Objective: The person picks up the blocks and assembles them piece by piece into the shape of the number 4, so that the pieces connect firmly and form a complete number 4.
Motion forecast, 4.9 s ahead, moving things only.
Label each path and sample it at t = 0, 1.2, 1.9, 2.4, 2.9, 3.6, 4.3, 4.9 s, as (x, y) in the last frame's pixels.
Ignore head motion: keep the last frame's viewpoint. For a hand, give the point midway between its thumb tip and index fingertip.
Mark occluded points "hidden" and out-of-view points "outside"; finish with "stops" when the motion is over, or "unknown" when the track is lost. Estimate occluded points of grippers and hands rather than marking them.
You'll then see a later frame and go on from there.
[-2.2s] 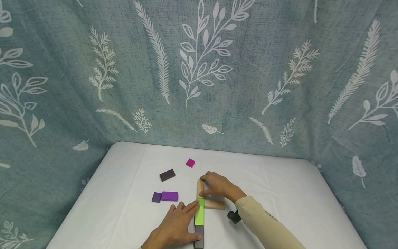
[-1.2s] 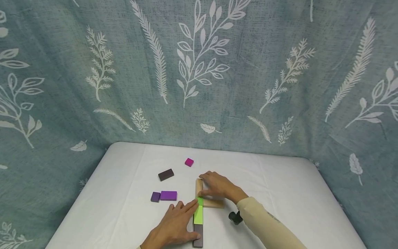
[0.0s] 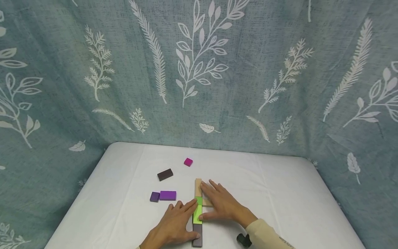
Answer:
left hand: (204, 216) (204, 216) (204, 216) (204, 215) (204, 211) (188, 199) (174, 192) (173, 192)

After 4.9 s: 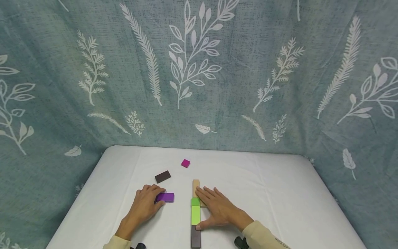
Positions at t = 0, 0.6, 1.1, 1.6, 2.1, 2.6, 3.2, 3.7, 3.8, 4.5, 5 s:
purple rectangular block: (165, 197) (167, 197) (173, 198) (178, 199) (182, 200) (184, 201) stops
left hand: (171, 193) (173, 194) (178, 194) (182, 196) (187, 197) (189, 198) (190, 198) (189, 199) (189, 199) (189, 198) (181, 192)

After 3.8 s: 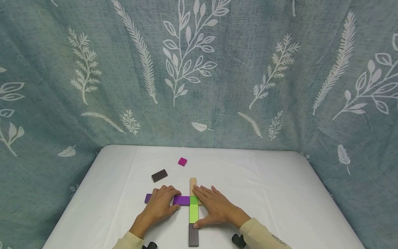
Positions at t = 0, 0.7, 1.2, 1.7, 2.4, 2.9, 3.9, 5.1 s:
dark purple square block: (149, 199) (149, 199) (149, 199) (149, 199) (149, 199) (149, 199) (149, 198) (159, 199)
left hand: (186, 197) (185, 196) (178, 191) (168, 188) (162, 188) (158, 192) (159, 196) (169, 196)

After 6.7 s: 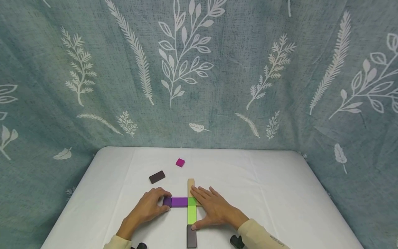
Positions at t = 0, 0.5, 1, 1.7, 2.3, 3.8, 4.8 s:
left hand: (176, 199) (176, 199) (176, 198) (170, 190) (163, 181) (164, 175) (168, 178)

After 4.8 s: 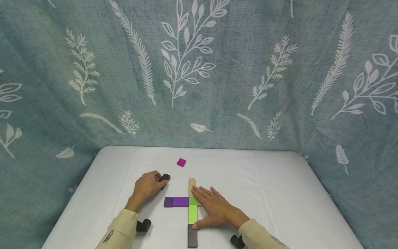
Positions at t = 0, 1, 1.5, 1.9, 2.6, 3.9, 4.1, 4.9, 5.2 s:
dark brown rectangular block: (163, 179) (168, 184) (169, 187) (170, 188) stops
left hand: (169, 178) (174, 184) (175, 185) (176, 185) (177, 186) (171, 189) (172, 190) (172, 182) (174, 178)

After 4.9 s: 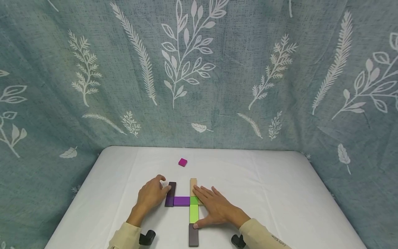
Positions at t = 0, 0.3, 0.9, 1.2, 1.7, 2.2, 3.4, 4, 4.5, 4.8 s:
magenta square block: (183, 162) (183, 162) (183, 162) (183, 162) (183, 162) (183, 162) (185, 164) (183, 166) (180, 168) (177, 170)
left hand: (173, 182) (175, 178) (177, 173) (179, 170) (182, 165) (185, 161) (192, 163) (192, 165) (187, 169) (185, 172)

